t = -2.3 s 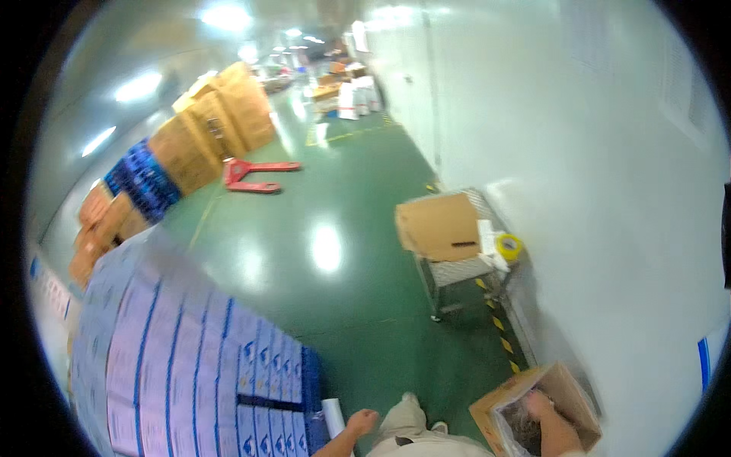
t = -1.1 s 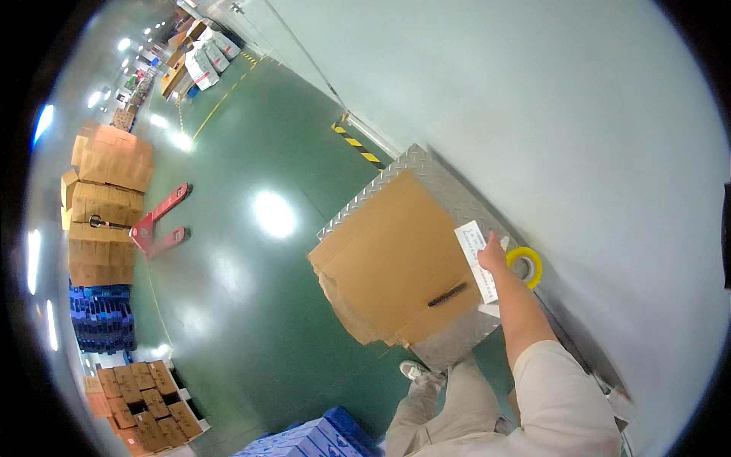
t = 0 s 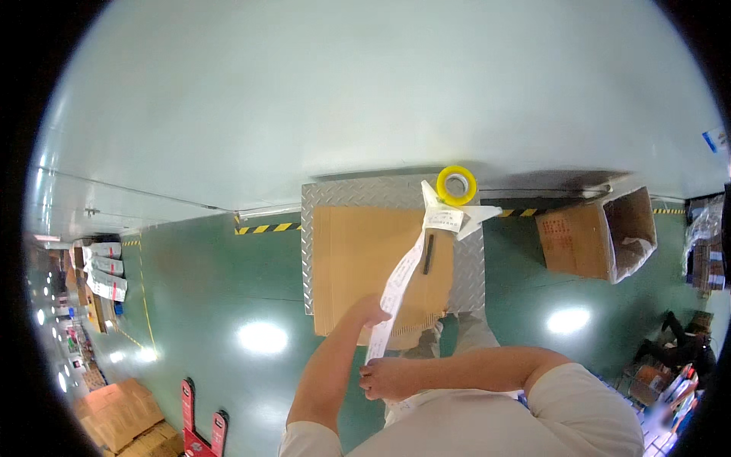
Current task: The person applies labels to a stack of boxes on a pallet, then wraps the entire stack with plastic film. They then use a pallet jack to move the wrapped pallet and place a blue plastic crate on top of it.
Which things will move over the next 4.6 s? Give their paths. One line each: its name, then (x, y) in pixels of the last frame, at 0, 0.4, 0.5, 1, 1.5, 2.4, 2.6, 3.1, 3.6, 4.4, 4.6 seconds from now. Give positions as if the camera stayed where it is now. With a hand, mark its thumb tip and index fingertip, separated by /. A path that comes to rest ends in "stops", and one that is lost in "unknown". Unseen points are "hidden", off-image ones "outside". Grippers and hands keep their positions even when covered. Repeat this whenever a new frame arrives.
white label backing strip: (388, 306) (363, 313) (364, 315) (346, 343) (396, 315) (425, 336) (502, 340) (593, 395) (626, 396) (653, 367) (648, 375)
folded strip of white labels: (442, 218) (442, 218) (442, 218) (437, 223) (436, 224) (424, 208) stops
left hand: (390, 312)/(382, 303) (351, 347)/(350, 331) (349, 350)/(348, 332) (322, 370)/(325, 348) (389, 316)/(384, 307) (418, 335)/(419, 329) (486, 353)/(478, 343) (594, 388)/(593, 378) (623, 393)/(622, 389) (647, 366)/(645, 366) (643, 372)/(640, 373)
right hand: (385, 395)/(379, 391) (417, 312)/(413, 305) (415, 290)/(406, 280) (381, 299)/(374, 296) (397, 302)/(398, 299) (461, 305)/(455, 303) (532, 320)/(538, 305) (600, 391)/(599, 383) (623, 395)/(620, 391) (559, 430)/(555, 427) (560, 421)/(556, 418)

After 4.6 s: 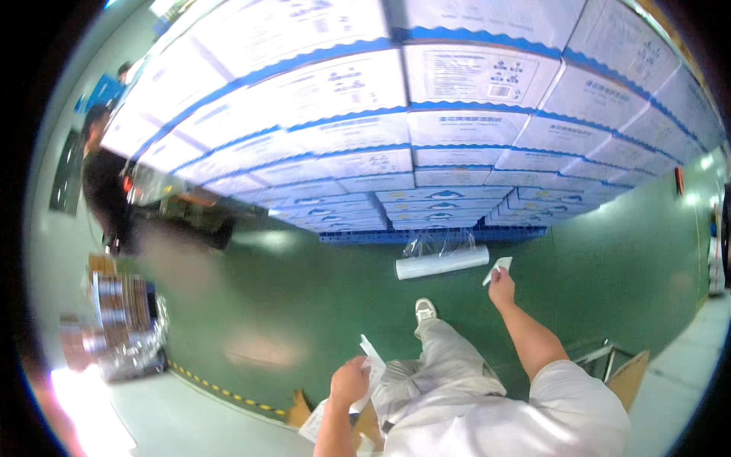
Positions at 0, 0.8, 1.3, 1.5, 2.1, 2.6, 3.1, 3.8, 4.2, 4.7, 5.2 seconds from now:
white label backing strip: (363, 377) (307, 341) (305, 348) (309, 348) (368, 327) (559, 336) (624, 307) (642, 212) (627, 201) (604, 211) (610, 228)
white label: (498, 270) (453, 231) hidden hidden hidden hidden hidden hidden hidden hidden hidden
white label: hidden hidden hidden hidden hidden hidden hidden (670, 242) (642, 172) (590, 156) (543, 134)
left hand: (367, 371)/(363, 360) (291, 343)/(289, 341) (293, 351)/(293, 349) (297, 351)/(294, 347) (366, 326)/(364, 320) (548, 345)/(542, 338) (626, 305)/(623, 301) (640, 217)/(636, 216) (630, 203)/(624, 201) (619, 220)/(613, 225) (627, 231)/(622, 234)
right hand: (495, 270)/(497, 271) (438, 239)/(444, 235) (445, 231)/(452, 228) (448, 240)/(452, 240) (384, 330)/(373, 335) (576, 340)/(572, 338) (634, 326)/(630, 326) (663, 246)/(660, 250) (636, 175)/(634, 180) (588, 161)/(589, 165) (547, 149)/(543, 143)

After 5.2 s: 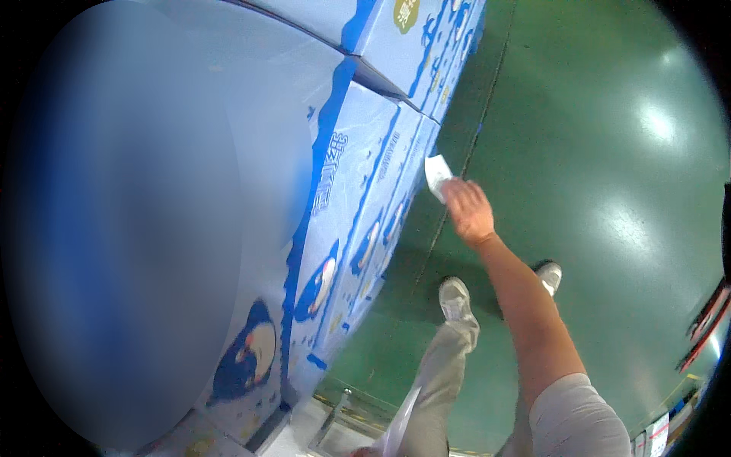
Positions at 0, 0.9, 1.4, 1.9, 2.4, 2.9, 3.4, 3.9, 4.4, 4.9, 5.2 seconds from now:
white label backing strip: (400, 423) (393, 443) hidden hidden hidden hidden hidden hidden hidden hidden hidden
white label: (437, 176) (414, 199) (414, 199) hidden hidden hidden hidden hidden hidden hidden hidden
right hand: (452, 205)/(445, 188) (488, 269)/(490, 272) unknown

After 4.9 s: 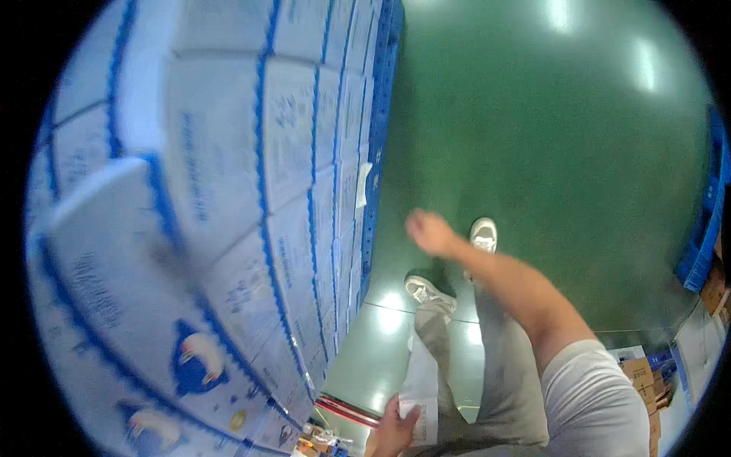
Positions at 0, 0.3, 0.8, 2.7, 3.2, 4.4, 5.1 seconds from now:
white label backing strip: (419, 394) (440, 386) hidden hidden hidden hidden hidden
left hand: (415, 408)/(405, 395) (447, 414)/(430, 381) unknown
right hand: (412, 223)/(417, 224) (486, 397)/(470, 396) unknown

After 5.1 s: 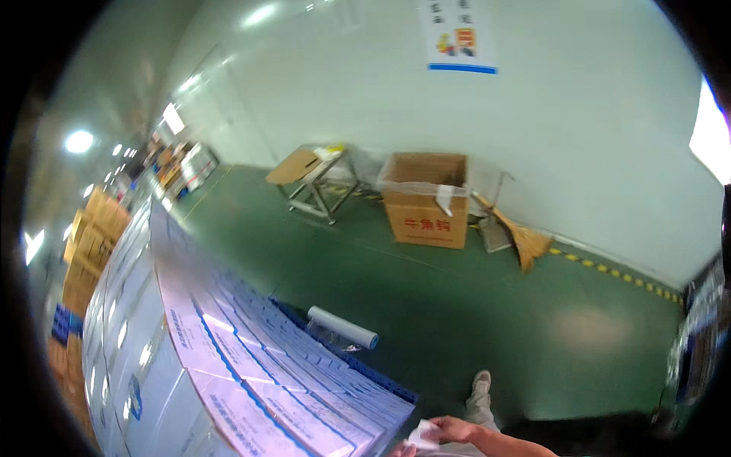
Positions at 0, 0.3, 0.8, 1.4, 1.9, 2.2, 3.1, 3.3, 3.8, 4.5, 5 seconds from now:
white label backing strip: (421, 435) (426, 384) (427, 263) (426, 180) hidden hidden hidden hidden hidden hidden hidden
roll of clear stretch film: (343, 327) (343, 327) (343, 327) (343, 327) (343, 327) (343, 327) (298, 280) (283, 265) (254, 255) (231, 275) (191, 289)
left hand: (416, 443)/(418, 438) (410, 390)/(413, 384) (392, 298)/(397, 303) (365, 310)/(370, 315) (395, 315)/(397, 321) (383, 344)/(393, 346) (309, 314)/(320, 316) (285, 288)/(295, 289) (249, 250)/(256, 250) (232, 254)/(236, 254) (193, 263)/(200, 262)
right hand: (425, 436)/(420, 436) (443, 388)/(429, 377) (429, 248)/(432, 249) (415, 236)/(418, 239) (345, 252)/(348, 251) (318, 300)/(316, 297) (287, 258)/(294, 263) (276, 249)/(283, 253) (253, 256)/(262, 257) (224, 290)/(229, 291) (185, 315)/(191, 312)

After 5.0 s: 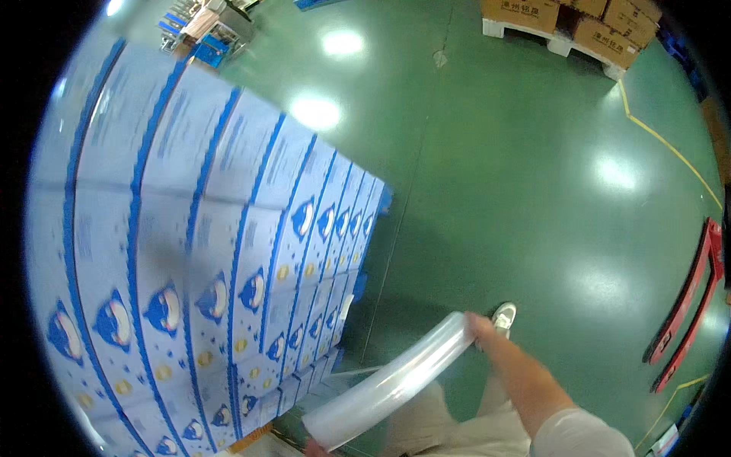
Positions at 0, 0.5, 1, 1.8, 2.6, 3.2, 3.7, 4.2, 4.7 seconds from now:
roll of clear stretch film: (392, 383) (429, 213) (406, 153) (292, 79) (223, 77) (210, 47) (203, 49) stops
left hand: (322, 435)/(317, 433) (407, 350)/(399, 356) (420, 192)/(428, 205) (285, 76)/(281, 96) (219, 62)/(214, 72) (194, 25)/(201, 20) (187, 27)/(194, 23) stops
right hand: (468, 304)/(468, 314) (454, 120)/(459, 134) (402, 119)/(413, 129) (299, 76)/(309, 80) (235, 81)/(238, 81) (224, 82)/(224, 77) (218, 76)/(223, 78) stops

